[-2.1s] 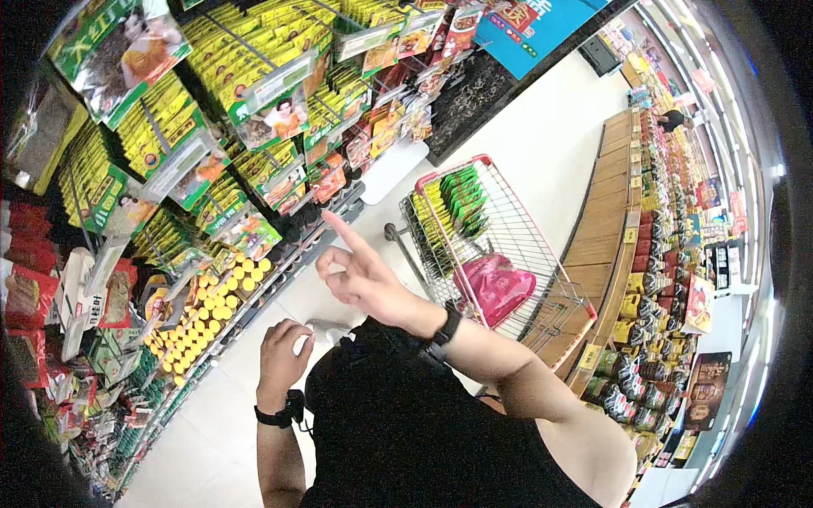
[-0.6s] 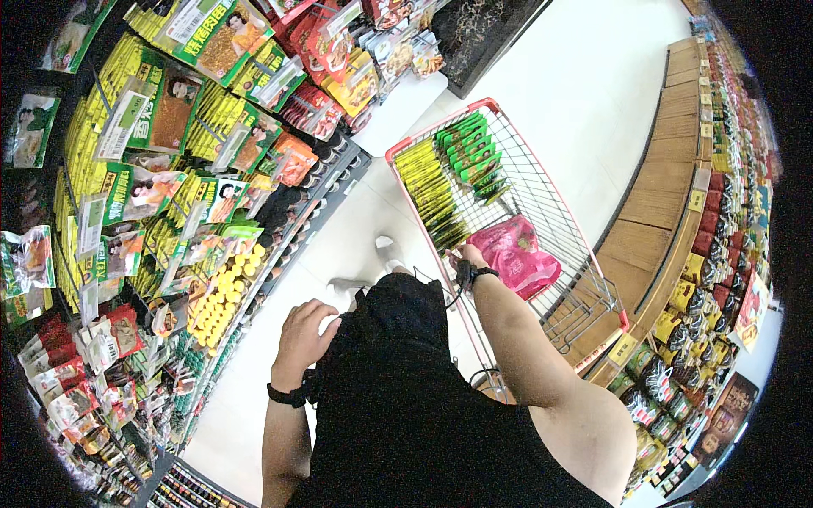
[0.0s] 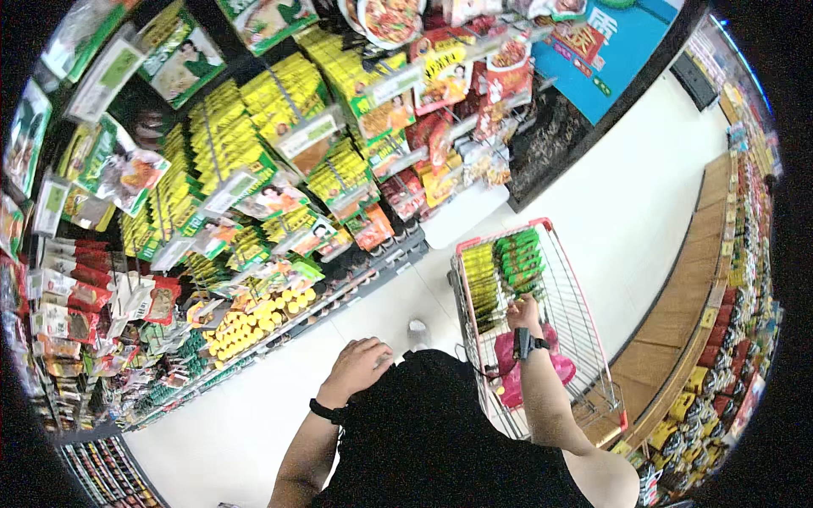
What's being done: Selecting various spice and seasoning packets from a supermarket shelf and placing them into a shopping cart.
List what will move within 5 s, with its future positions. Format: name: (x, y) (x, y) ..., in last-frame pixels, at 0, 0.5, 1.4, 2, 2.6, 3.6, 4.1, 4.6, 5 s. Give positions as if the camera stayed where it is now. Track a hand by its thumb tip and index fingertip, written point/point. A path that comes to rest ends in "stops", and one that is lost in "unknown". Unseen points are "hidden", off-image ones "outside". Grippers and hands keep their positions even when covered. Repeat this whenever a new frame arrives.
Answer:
green and yellow barbecue seasoning packet: (518, 302) (290, 318) (262, 360) (245, 352) (306, 220) (360, 36) (357, 36) (360, 35) (329, 28)
left hand: (392, 360)/(388, 352) (248, 338)/(290, 298) (286, 363)/(294, 355) (274, 369)/(278, 346) (281, 382)/(287, 362) (303, 311)/(316, 292) (327, 292)/(343, 275) (336, 288)/(349, 273) (335, 286)/(348, 267)
right hand: (520, 291)/(513, 293) (377, 320)/(353, 305) (306, 336)/(281, 329) (281, 364)/(279, 351) (365, 249)/(347, 237) (403, 51)/(387, 48) (413, 49)/(403, 47) (424, 53)/(414, 55) (396, 42)/(396, 34)

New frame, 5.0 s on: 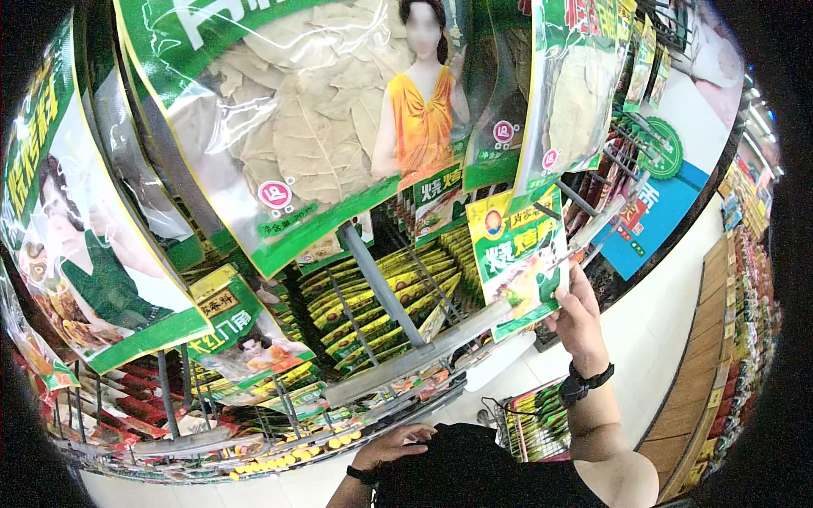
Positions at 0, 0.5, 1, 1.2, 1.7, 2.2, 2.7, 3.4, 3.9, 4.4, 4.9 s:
green and yellow barbecue seasoning packet: (518, 260) (481, 226) (448, 204) stops
green and yellow star anise packet: hidden hidden hidden hidden hidden hidden (559, 431) (554, 441) (540, 420) (447, 459) (468, 461)
left hand: (428, 446)/(437, 428) (421, 452)/(425, 434) (398, 464)/(400, 446) (392, 477)/(396, 458) (403, 494)/(415, 476) (428, 488)/(429, 476) (450, 499)/(448, 490) (452, 505)/(447, 499) (458, 472)/(457, 457) (434, 477)/(432, 461) (452, 494)/(447, 472)
right hand: (561, 281)/(554, 265) (527, 264)/(535, 263) (495, 305)/(507, 253) (487, 365)/(505, 305) (604, 447)/(617, 421) (604, 443)/(603, 436) (550, 443)/(547, 437) (545, 445)/(543, 447) (538, 446)/(531, 436) (502, 467)/(489, 454) (477, 469)/(469, 455)

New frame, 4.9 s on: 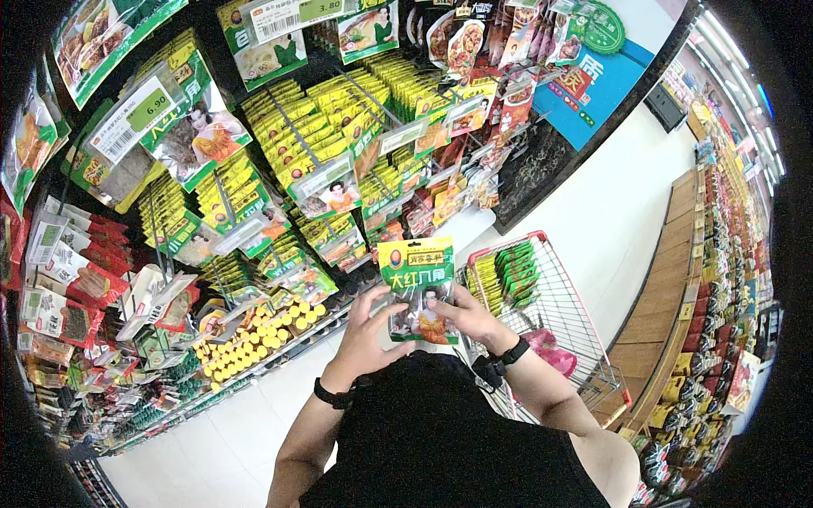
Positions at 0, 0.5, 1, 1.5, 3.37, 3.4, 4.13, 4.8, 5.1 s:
green and yellow star anise packet: (419, 291) (406, 301) (392, 281) (399, 307) (388, 303) (386, 303) (373, 313) (366, 277) (329, 223)
left hand: (407, 334)/(398, 302) (401, 321)/(401, 308) (403, 322)/(399, 303) (375, 313)/(365, 299) (376, 318)/(373, 306) (375, 318)/(373, 305) (385, 336)/(377, 308) (332, 342)/(352, 325) (309, 348)/(323, 342)
right hand: (429, 298)/(420, 286) (420, 319)/(419, 300) (405, 328)/(410, 282) (419, 324)/(400, 301) (409, 303)/(404, 309) (409, 304)/(404, 310) (403, 317)/(399, 314) (393, 306)/(389, 296) (352, 252)/(341, 225)

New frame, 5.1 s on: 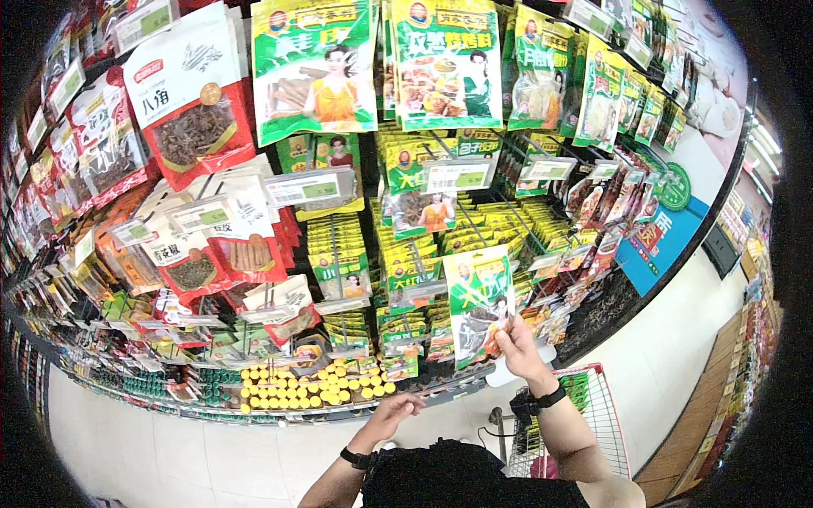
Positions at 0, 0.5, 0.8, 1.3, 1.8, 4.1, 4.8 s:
green and yellow star anise packet: (480, 306) (455, 225) (457, 234) (468, 223) (453, 214) (421, 198) (421, 198)
green and yellow star anise packet: hidden hidden hidden hidden hidden (565, 428) (566, 461)
left hand: (413, 401)/(422, 402) (369, 415)/(370, 413) (366, 415)/(367, 412) (382, 411)/(383, 408) (385, 409)/(386, 406) (483, 441)/(481, 435) (486, 438)/(483, 432)
right hand: (495, 330)/(491, 310) (472, 252)/(471, 238) (474, 265)/(473, 250) (486, 256)/(483, 238) (487, 241)/(503, 212) (552, 431)/(555, 422) (550, 450)/(544, 455)

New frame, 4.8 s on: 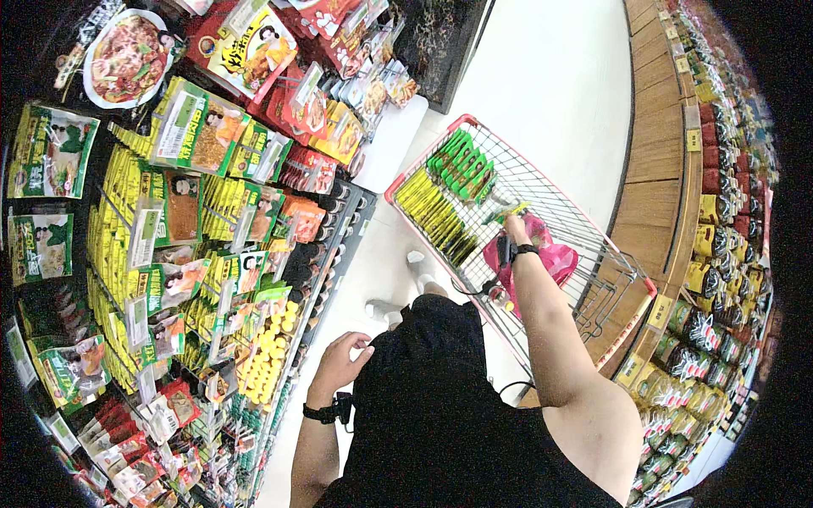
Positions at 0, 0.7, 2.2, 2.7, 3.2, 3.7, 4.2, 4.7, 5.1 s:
green and yellow star anise packet: (507, 213) (291, 309) (260, 375) (247, 402) (234, 420) (210, 438) (168, 462) (107, 434) (86, 429)
left hand: (362, 352)/(356, 342) (288, 320)/(284, 299) (311, 362)/(296, 339) (291, 368)/(271, 349) (276, 381)/(260, 366) (272, 419)/(278, 396) (287, 407)/(288, 398) (273, 398)/(270, 388) (255, 378)/(254, 368)
right hand: (480, 214)/(479, 220) (382, 253)/(361, 259) (318, 327)/(300, 305) (298, 352)/(284, 341) (297, 375)/(286, 364) (269, 394)/(258, 385) (232, 411)/(219, 393) (153, 388)/(147, 368) (138, 386)/(128, 363)

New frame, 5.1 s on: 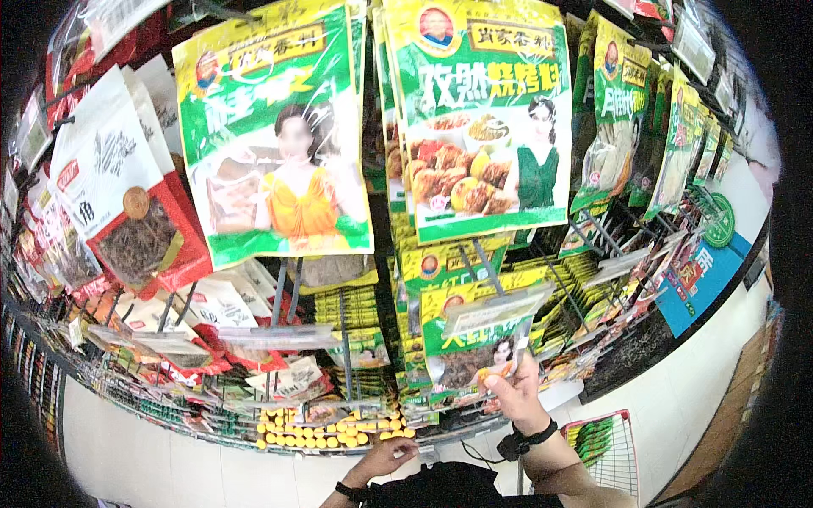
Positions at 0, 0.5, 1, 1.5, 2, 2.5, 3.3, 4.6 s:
green and yellow star anise packet: (476, 340) (464, 332) (458, 313) (457, 306) stops
yellow and green spice packet: hidden hidden hidden hidden hidden hidden (532, 486) (550, 499)
left hand: (415, 451)/(415, 444) (433, 441)/(433, 434) (437, 436)/(438, 427) (436, 455)/(436, 446) (430, 494)/(435, 484) (450, 491)/(454, 481) (490, 479)/(489, 471) (505, 477)/(505, 469)
right hand: (485, 379)/(491, 362) (472, 392)/(479, 375) (464, 373)/(464, 362) (466, 382)/(499, 344) (475, 459)/(489, 436) (563, 449)/(571, 439) (551, 480)/(548, 479) (554, 499)/(552, 503)

